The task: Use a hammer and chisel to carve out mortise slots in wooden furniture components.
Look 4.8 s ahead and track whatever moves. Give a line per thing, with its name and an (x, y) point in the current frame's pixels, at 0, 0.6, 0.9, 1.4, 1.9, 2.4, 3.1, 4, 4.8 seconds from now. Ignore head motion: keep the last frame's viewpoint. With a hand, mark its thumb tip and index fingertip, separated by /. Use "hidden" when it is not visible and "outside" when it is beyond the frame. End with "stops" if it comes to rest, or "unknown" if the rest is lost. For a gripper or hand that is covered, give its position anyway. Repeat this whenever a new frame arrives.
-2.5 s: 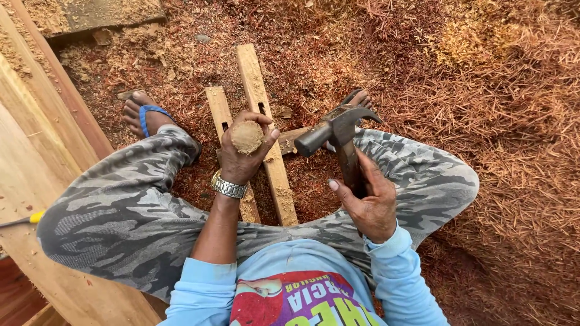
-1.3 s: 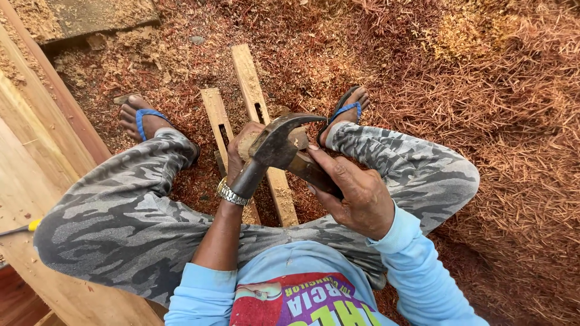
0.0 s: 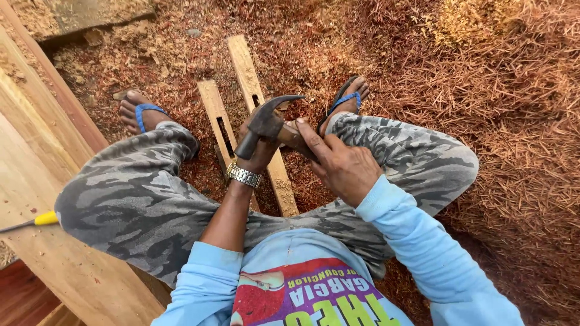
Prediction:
claw hammer with wooden handle: (283, 132) (284, 129) (285, 128) (283, 138) (287, 131) (286, 139) (314, 140) (307, 133) (312, 133)
chisel with round wooden handle: hidden hidden hidden hidden hidden hidden (266, 120) (255, 123) (247, 107)
left hand: (286, 133)/(276, 120) (284, 131)/(281, 125) (282, 129)/(281, 120) (278, 130)/(277, 124) (273, 135)/(273, 125) (277, 127)/(276, 127) (288, 129)/(281, 118) (272, 124)/(255, 107) (273, 113)/(259, 99)
right hand: (311, 167)/(300, 122) (311, 166)/(301, 119) (310, 164)/(302, 120) (311, 168)/(302, 127) (312, 167)/(311, 120) (310, 171)/(312, 124) (319, 163)/(332, 123) (320, 164)/(326, 144) (322, 167)/(334, 131)

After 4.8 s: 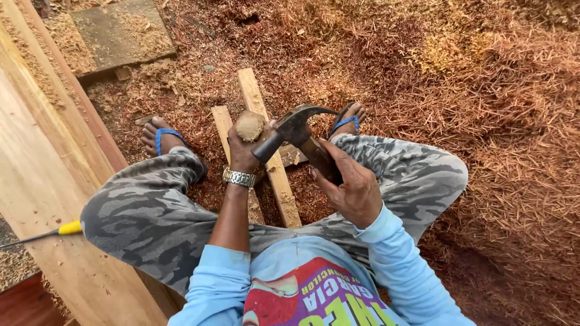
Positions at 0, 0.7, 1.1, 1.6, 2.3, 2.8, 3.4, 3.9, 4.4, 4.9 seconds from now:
claw hammer with wooden handle: (304, 141) (276, 132) (273, 129) (270, 141) (281, 126) (271, 138) (281, 126) (272, 128) (270, 136) (277, 129)
chisel with round wooden handle: (249, 126) (258, 135) (261, 135) (257, 132) (250, 128) (247, 129) (244, 129) (258, 137) (261, 137) (264, 137)
left hand: (272, 131)/(261, 119) (271, 136)/(254, 120) (274, 134)/(276, 126) (274, 130)/(272, 127) (274, 134)/(260, 122) (281, 137)/(274, 127) (268, 135)/(261, 122) (275, 136)/(266, 129) (279, 140)/(277, 128) (283, 139)/(275, 133)
right hand: (314, 172)/(323, 139) (300, 162)/(296, 122) (299, 161)/(288, 118) (300, 162)/(289, 124) (305, 158)/(299, 115) (299, 164)/(287, 123) (307, 162)/(300, 114) (300, 161)/(288, 117) (297, 162)/(286, 123) (301, 162)/(295, 122)

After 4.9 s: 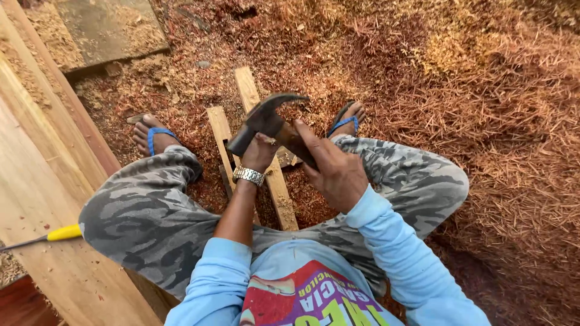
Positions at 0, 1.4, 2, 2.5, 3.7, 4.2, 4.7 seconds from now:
claw hammer with wooden handle: (282, 130) (309, 140) (311, 142) (306, 142) (271, 123) (294, 123) (295, 124)
chisel with round wooden handle: (265, 136) (240, 115) (241, 116) (249, 116) hidden hidden hidden
left hand: (285, 139)/(276, 131) (267, 110)/(258, 108) (268, 111)/(258, 109) (273, 112)/(263, 111) (279, 117)/(276, 111) (279, 113)/(275, 113) (271, 117)/(266, 112)
right hand: (305, 165)/(301, 124) (320, 168)/(326, 138) (320, 170)/(327, 138) (317, 173)/(324, 137) (301, 158)/(293, 114) (309, 156)/(315, 109) (309, 151)/(311, 110)

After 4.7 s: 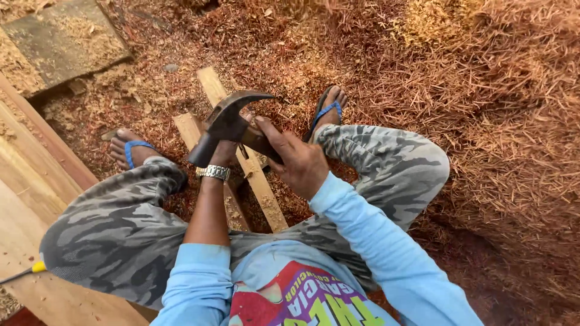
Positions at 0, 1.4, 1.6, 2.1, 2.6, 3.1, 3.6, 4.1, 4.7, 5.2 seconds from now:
claw hammer with wooden handle: (247, 135) (317, 110) (309, 113) (276, 131) (254, 140) (245, 141) (245, 146) (243, 145) (276, 111) (287, 114)
chisel with round wooden handle: hidden (235, 122) (233, 125) (236, 120) hidden hidden hidden hidden (250, 149) hidden
left hand: (240, 123)/(234, 119) (257, 129)/(244, 119) (255, 133)/(244, 120) (255, 131)/(249, 117) (249, 135)/(245, 118) (239, 131)/(238, 117) (245, 140)/(241, 130) (244, 139)/(241, 122) (257, 145)/(251, 129) (273, 129)/(263, 112)
right hand: (269, 160)/(260, 120) (304, 140)/(309, 120) (299, 141)/(306, 126) (281, 155)/(283, 127) (274, 158)/(268, 126) (272, 163)/(262, 127) (273, 165)/(262, 130) (272, 168)/(258, 131) (288, 139)/(287, 106) (297, 136)/(299, 112)

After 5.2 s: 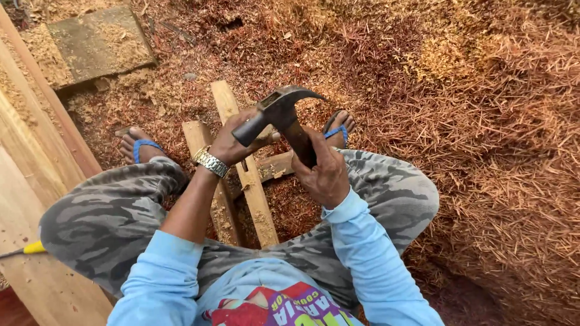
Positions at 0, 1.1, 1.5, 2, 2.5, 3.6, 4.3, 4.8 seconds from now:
claw hammer with wooden handle: (291, 129) (251, 146) (247, 149) (257, 158) (277, 137) (259, 153) (269, 158) (286, 142)
chisel with round wooden handle: hidden hidden hidden hidden (260, 175) hidden (238, 139) (240, 132)
left hand: (278, 140)/(271, 122) (248, 140)/(248, 132) (247, 153)/(247, 138) (250, 158)/(249, 144) (268, 171)/(267, 156) (240, 134)/(251, 140) (244, 145)/(250, 134) (269, 155)/(261, 151)
right hand: (299, 152)/(303, 129) (277, 172)/(272, 133) (271, 175)/(265, 135) (271, 183)/(266, 144) (289, 162)/(289, 134) (280, 181)/(275, 142) (274, 177)/(273, 140) (299, 166)/(301, 133)

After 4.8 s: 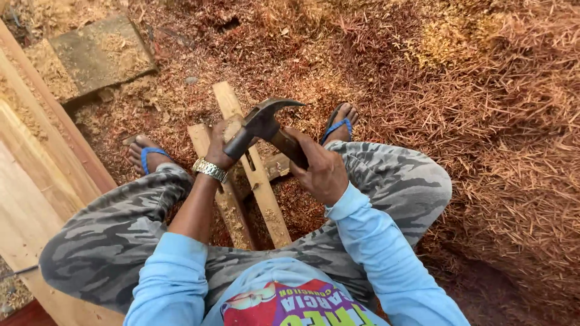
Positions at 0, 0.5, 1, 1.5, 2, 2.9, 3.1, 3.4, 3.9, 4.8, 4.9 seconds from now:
claw hammer with wooden handle: (276, 137) (285, 140) (261, 162) (258, 162) (288, 153) (288, 165) (266, 154) (264, 160) (263, 165) (283, 145) (285, 146)
chisel with round wooden handle: (234, 132) (240, 141) (251, 153) (261, 163) (270, 171) (246, 150) hidden hidden hidden (245, 132) (247, 135)
left hand: (264, 152)/(257, 149) (267, 148)/(263, 139) (252, 149)/(254, 147) (254, 158)/(254, 152) (268, 157)/(264, 150) (262, 160)/(260, 139) (256, 148)/(258, 145) (254, 150)/(256, 155) (256, 160)/(259, 152) (267, 149)/(258, 140) (262, 145)/(255, 132)
right hand: (292, 160)/(290, 127) (293, 166)/(297, 125) (282, 188)/(272, 149) (281, 184)/(274, 149) (292, 174)/(298, 158) (293, 181)/(297, 163) (289, 180)/(291, 159) (285, 184)/(288, 158) (287, 189)/(288, 171) (298, 169)/(302, 161) (301, 169)/(305, 160)

